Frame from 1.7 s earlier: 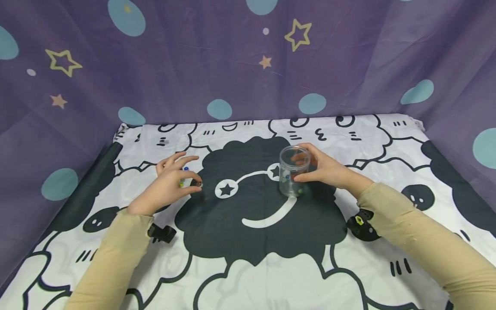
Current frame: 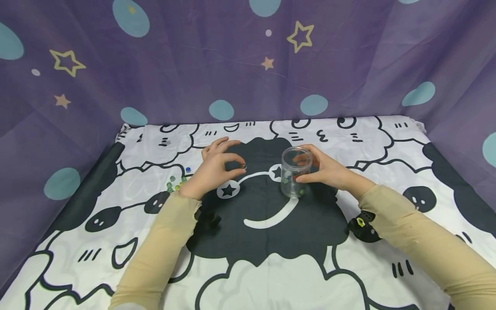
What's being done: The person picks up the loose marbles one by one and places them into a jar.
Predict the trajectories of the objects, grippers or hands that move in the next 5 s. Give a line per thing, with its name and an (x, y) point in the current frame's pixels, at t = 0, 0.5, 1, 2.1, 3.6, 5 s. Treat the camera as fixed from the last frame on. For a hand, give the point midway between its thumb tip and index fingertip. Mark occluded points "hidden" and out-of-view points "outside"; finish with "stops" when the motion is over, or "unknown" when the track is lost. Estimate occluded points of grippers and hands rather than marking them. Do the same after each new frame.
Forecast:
dark glass marble: (244, 166) (262, 161) (278, 153) hidden hidden hidden
left hand: (239, 170) (257, 164) (273, 157) (287, 157) (262, 167) (234, 176)

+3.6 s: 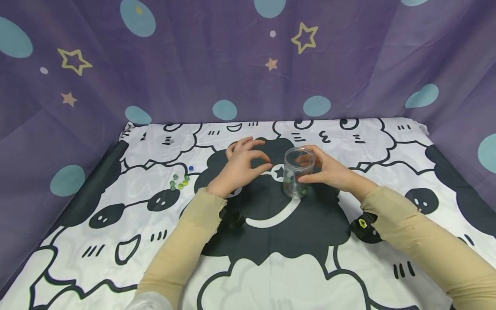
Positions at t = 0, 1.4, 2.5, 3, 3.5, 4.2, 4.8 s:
left hand: (265, 166) (237, 175) (198, 179) (179, 184) (173, 189) stops

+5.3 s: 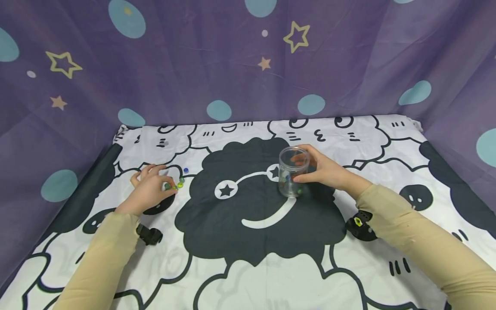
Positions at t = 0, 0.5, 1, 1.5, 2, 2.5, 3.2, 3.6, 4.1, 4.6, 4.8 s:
yellow-green glass marble: (175, 188) (174, 185) (174, 183) (175, 179) (180, 176) (187, 173) (209, 169) (225, 165) (239, 162) (257, 157) (265, 153)
left hand: (169, 192) (169, 189) (168, 187) (169, 183) (174, 180) (181, 176) (203, 172) (220, 168) (235, 166) (252, 161) (261, 158)

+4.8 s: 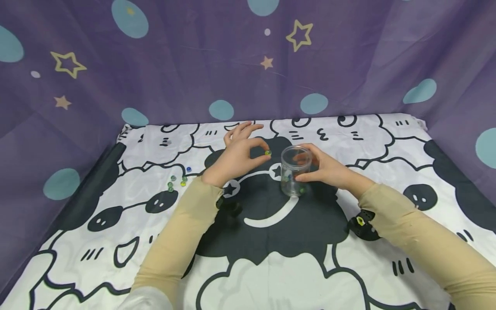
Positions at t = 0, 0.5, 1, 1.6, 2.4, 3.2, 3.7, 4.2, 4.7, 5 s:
yellow-green glass marble: (267, 152) (286, 152) (289, 164) (292, 180) stops
left hand: (263, 157) (282, 155) unknown

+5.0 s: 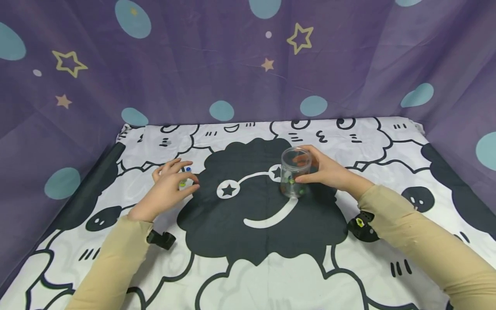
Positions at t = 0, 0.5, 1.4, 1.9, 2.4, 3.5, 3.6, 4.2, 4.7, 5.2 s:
yellow glass marble: (182, 184) (182, 184) (183, 183) (183, 182) (183, 182) (180, 176) (182, 175) (190, 175) (202, 174) (222, 172)
left hand: (193, 186) (177, 186) (177, 186) (176, 188) (176, 187) (174, 180) (175, 179) (185, 179) (195, 177) (217, 175)

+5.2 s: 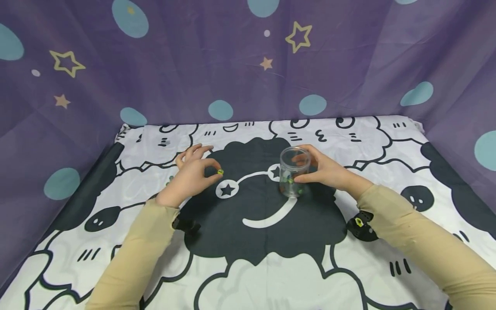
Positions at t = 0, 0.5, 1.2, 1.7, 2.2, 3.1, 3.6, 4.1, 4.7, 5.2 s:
yellow glass marble: (221, 171) (243, 164) (279, 153) (296, 154) (294, 168) (289, 193) stops
left hand: (215, 175) (238, 168) (274, 157) (291, 157) (291, 158) (278, 161) (267, 168) (255, 173) (242, 178) (234, 181)

